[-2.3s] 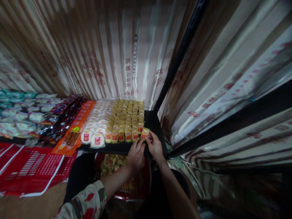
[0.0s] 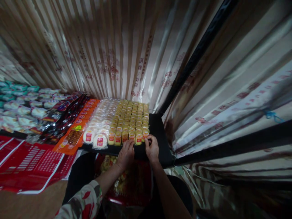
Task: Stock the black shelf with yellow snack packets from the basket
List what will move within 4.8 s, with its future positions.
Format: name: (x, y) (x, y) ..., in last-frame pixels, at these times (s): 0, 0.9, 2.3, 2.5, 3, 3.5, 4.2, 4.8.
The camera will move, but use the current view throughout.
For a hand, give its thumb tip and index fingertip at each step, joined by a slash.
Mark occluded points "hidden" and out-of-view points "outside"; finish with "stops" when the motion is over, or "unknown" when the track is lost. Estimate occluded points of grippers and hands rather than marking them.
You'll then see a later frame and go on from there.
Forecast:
left hand: (132, 148)/(135, 142) (135, 151)/(139, 143) (136, 151)/(138, 143) (136, 151)/(139, 143) (138, 154)/(144, 148) (143, 152)/(147, 143) (146, 153)/(147, 143) (147, 152)/(147, 143)
right hand: (147, 139)/(146, 139) (144, 139)/(145, 139) (147, 140)/(145, 141) (148, 141)/(146, 142) (151, 142)/(148, 140) (156, 126)/(152, 123) (157, 120)/(149, 120) (158, 117)/(150, 118)

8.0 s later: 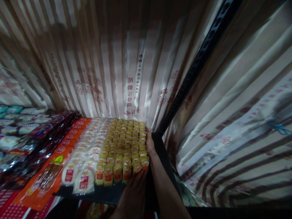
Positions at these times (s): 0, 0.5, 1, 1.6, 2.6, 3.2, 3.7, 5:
left hand: (148, 195)/(148, 178) (147, 194)/(147, 177) (147, 194)/(148, 178) (147, 197)/(147, 180) (148, 189)/(148, 176) (148, 191)/(150, 176) (149, 195)/(150, 177) (122, 207)/(129, 191)
right hand: (149, 129)/(143, 127) (147, 129)/(142, 127) (157, 145)/(150, 139) (155, 143)/(147, 137) (151, 135)/(143, 130) (153, 150)/(153, 143) (143, 164)/(145, 154) (136, 179)/(139, 182)

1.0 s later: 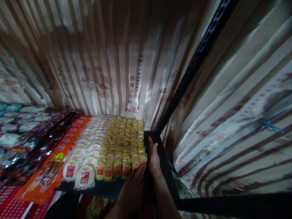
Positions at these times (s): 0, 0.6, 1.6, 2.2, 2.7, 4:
left hand: (145, 188)/(146, 173) (145, 191)/(146, 175) (146, 184)/(146, 171) (146, 186)/(148, 172) (147, 189)/(148, 172) (122, 200)/(128, 186)
right hand: (155, 142)/(148, 137) (153, 141)/(146, 135) (150, 133)/(142, 129) (152, 147)/(151, 140) (142, 160)/(144, 151) (135, 174)/(138, 177)

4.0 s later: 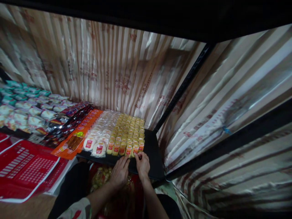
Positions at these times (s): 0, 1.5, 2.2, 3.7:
right hand: (136, 152)/(137, 157) (116, 200)/(114, 191) (119, 196)/(117, 191) (147, 170)/(146, 162)

